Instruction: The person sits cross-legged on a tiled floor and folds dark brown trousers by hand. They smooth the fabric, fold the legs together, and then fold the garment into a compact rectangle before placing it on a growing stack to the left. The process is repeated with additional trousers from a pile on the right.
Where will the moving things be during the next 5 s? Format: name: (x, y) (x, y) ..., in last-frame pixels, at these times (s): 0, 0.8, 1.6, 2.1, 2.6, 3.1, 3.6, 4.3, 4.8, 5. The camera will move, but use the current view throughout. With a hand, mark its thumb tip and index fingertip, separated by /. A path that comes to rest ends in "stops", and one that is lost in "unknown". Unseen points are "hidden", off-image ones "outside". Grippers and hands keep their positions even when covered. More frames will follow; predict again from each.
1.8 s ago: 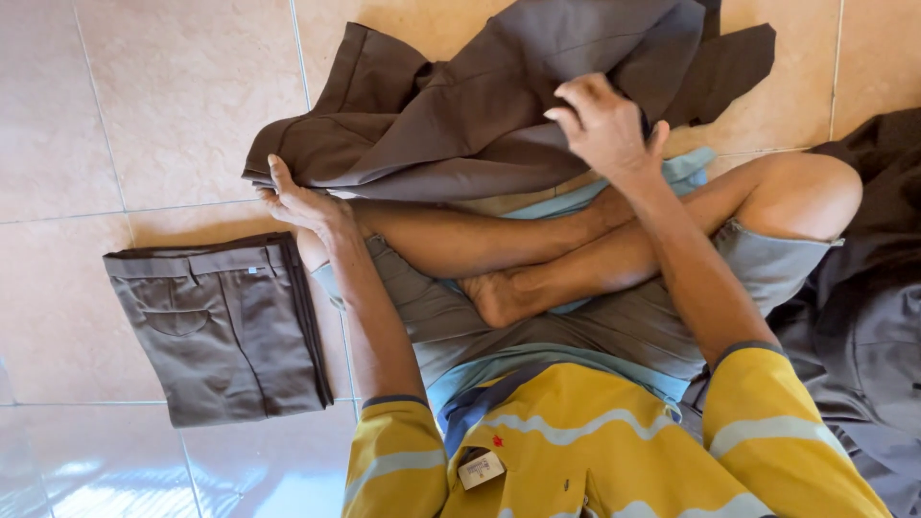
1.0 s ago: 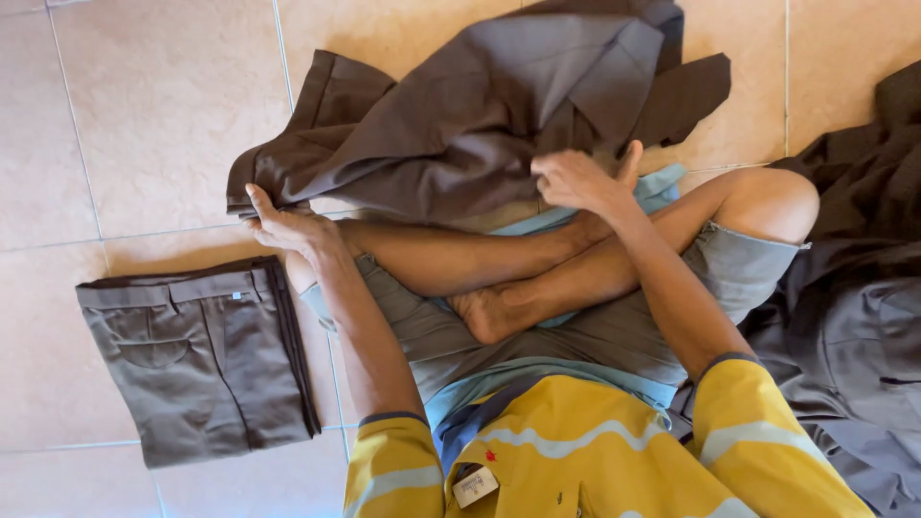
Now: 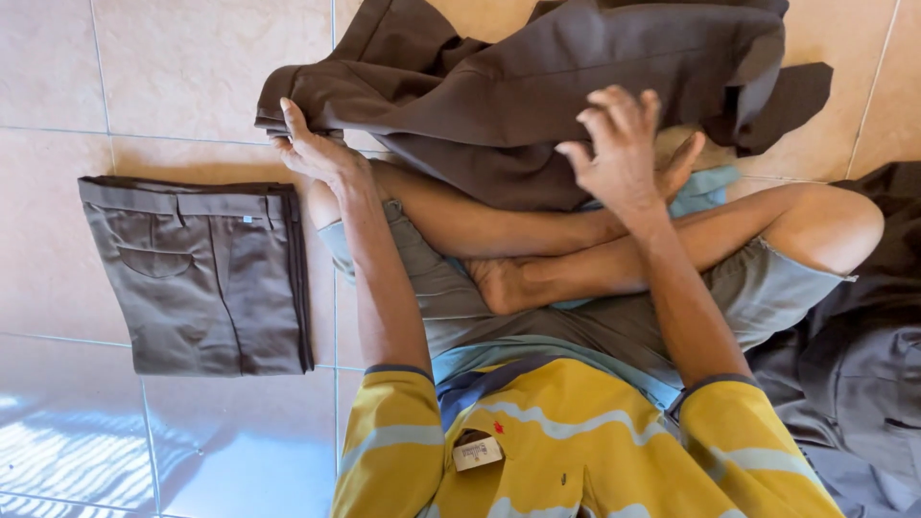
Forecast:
dark brown trousers: (544, 89) (532, 99) (522, 106) (514, 114) (537, 82) (554, 101) (547, 108) (597, 93) (625, 64) (578, 43)
left hand: (287, 103)/(290, 119) (283, 105)/(279, 110) (279, 106)/(284, 118) (279, 108)/(279, 116) (276, 109)/(285, 137) (273, 105)/(272, 120) (265, 117)/(268, 113) (335, 76)/(268, 98) (576, 99)/(585, 89) (473, 67)/(484, 56)
right hand: (570, 137)/(591, 121) (608, 177)/(584, 170) (555, 178)/(550, 178) (597, 193)/(587, 175) (640, 121)/(631, 113) (594, 182)/(603, 168) (598, 173)/(594, 172) (670, 124)/(658, 120) (627, 102)/(619, 99) (642, 92)/(655, 72)

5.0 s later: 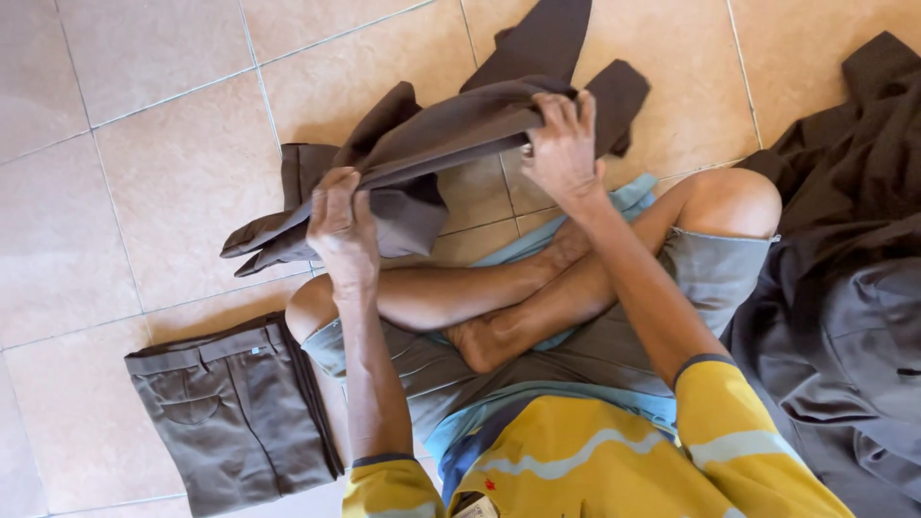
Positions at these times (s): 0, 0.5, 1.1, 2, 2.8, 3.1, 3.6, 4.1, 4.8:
dark brown trousers: (446, 141) (419, 165) (432, 166) (428, 137) (401, 145) (402, 151) (391, 163) (393, 173) (395, 162)
left hand: (364, 190)/(366, 181) (312, 204)/(309, 199) (332, 202)/(316, 190) (403, 216)/(391, 195) (398, 223)/(371, 201) (419, 231)/(390, 189) (412, 175)/(369, 164) (374, 139)/(367, 109) (437, 153)/(408, 134)
right hand: (527, 151)/(527, 135) (589, 96)/(589, 88) (640, 92)/(631, 96) (536, 173)/(533, 147) (576, 129)/(582, 128) (589, 141)/(607, 127) (596, 119)/(603, 124) (586, 134)/(601, 133) (595, 123)/(605, 130)

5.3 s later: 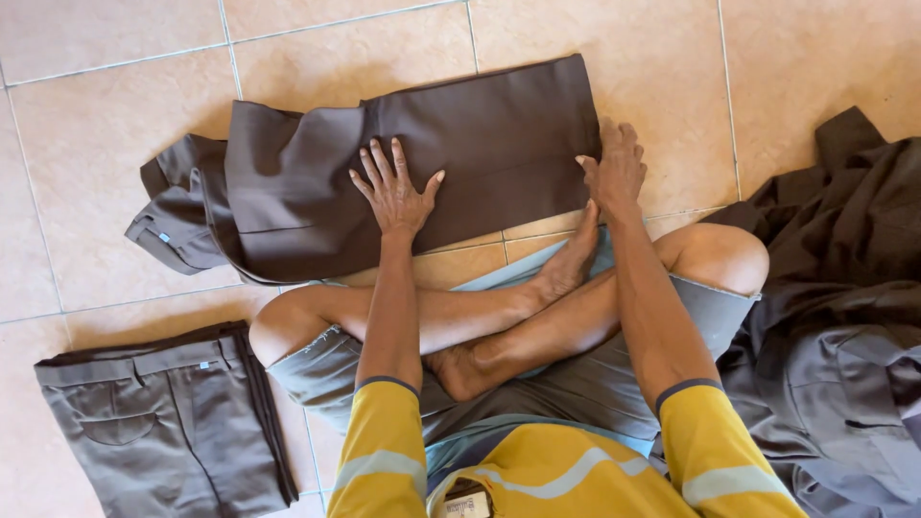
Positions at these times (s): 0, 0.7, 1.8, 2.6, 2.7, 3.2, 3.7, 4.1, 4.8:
dark brown trousers: (381, 170) (379, 174) (408, 177) (396, 177) (402, 177) (407, 187) (411, 171) (407, 179) (408, 179)
left hand: (444, 175)/(394, 140) (462, 226)/(440, 188) (469, 245)/(452, 209) (472, 246)/(457, 209) (477, 247)/(463, 209) (354, 209)/(324, 206) (252, 191)/(242, 197) (266, 265)/(226, 303) (527, 186)/(491, 185)
right hand: (582, 153)/(614, 124) (572, 131)/(580, 121) (558, 168)/(565, 154) (596, 149)/(613, 140) (601, 148)/(630, 134) (505, 205)/(533, 158) (507, 203)/(536, 155) (507, 204)/(538, 156) (567, 170)/(579, 155)

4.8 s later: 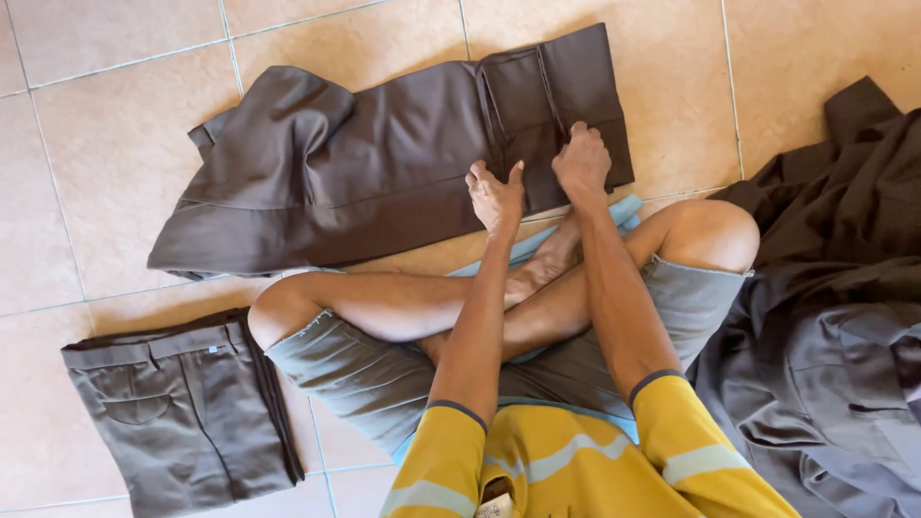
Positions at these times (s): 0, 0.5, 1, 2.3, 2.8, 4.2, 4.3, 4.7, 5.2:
dark brown trousers: (403, 161) (385, 165) (357, 164) (419, 128) (421, 135) (409, 132) (409, 133) (404, 132) (478, 130)
left hand: (522, 164)/(486, 165) (514, 153)/(492, 163) (391, 196)/(383, 191) (434, 184)/(402, 148) (429, 195)/(399, 160) (446, 151)/(432, 150) (444, 151)/(430, 151) (438, 149)/(426, 141) (511, 184)/(506, 172)
right hand: (563, 148)/(575, 132) (543, 140)/(536, 129) (565, 124)/(571, 127) (504, 183)/(531, 125) (493, 198)/(527, 139) (614, 113)/(630, 118) (614, 109)/(631, 117) (601, 124)/(624, 126) (669, 62)/(689, 74)

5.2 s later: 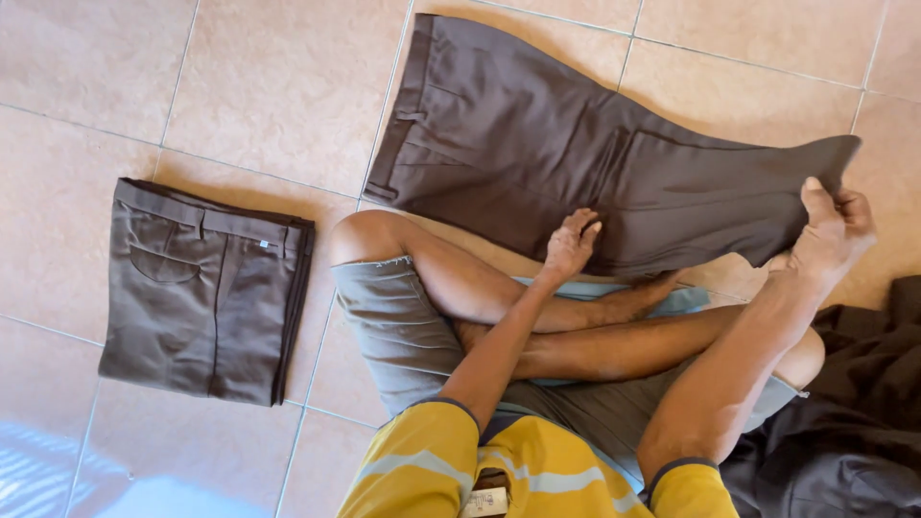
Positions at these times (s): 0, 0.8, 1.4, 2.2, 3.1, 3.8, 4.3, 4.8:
dark brown trousers: (597, 165) (529, 152) (563, 155) (549, 154) (550, 156) (514, 78) (534, 139) (559, 125)
left hand: (596, 225)/(595, 213) (571, 249)/(580, 249) (481, 170)/(471, 175) (489, 171)/(466, 147) (471, 166)/(431, 148) (499, 44)/(521, 14) (544, 254)/(546, 220) (511, 243)/(513, 233)
right hand: (805, 183)/(817, 200) (617, 207)/(627, 210) (649, 205)/(657, 207) (553, 202)/(571, 165) (568, 205)/(601, 179) (580, 215)/(602, 195) (585, 217)/(571, 236) (607, 201)/(624, 203)

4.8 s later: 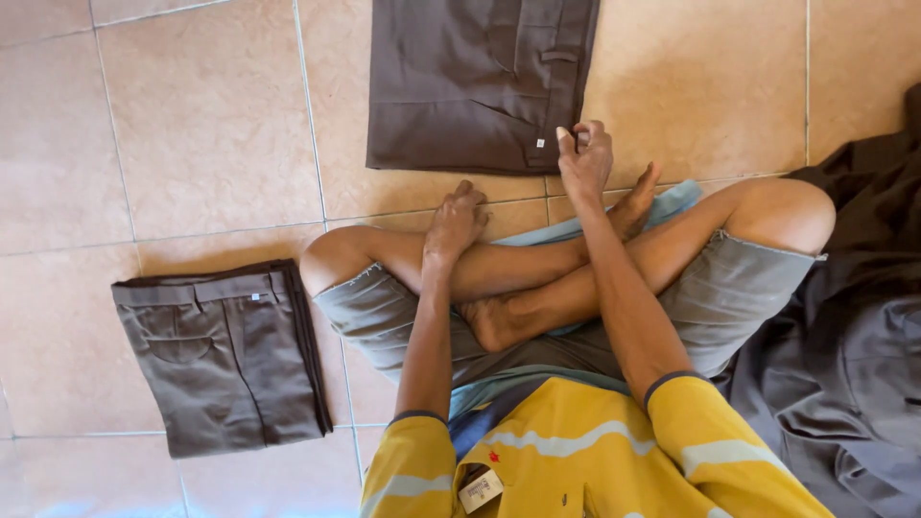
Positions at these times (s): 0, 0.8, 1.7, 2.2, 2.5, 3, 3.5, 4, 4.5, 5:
dark brown trousers: (482, 72) (520, 90) (530, 91) (530, 93) (531, 92) (454, 91) (476, 101) (480, 105) (486, 116) (486, 114)
left hand: (481, 210)/(480, 199) (412, 166)/(394, 166) (405, 137)/(410, 148) (404, 140)/(409, 143) (455, 149)/(449, 168) (409, 144)/(372, 135) (475, 165)/(422, 131) (490, 170)/(425, 135) (468, 145)/(412, 132) (470, 144)/(411, 130)
right hand: (560, 131)/(579, 126) (606, 136)/(629, 103) (589, 149)/(594, 118) (568, 242)/(559, 226) (565, 233)/(563, 227) (559, 180)/(555, 170) (573, 176)/(593, 167) (539, 155)/(557, 126) (574, 146)/(586, 144) (568, 135)/(587, 154)

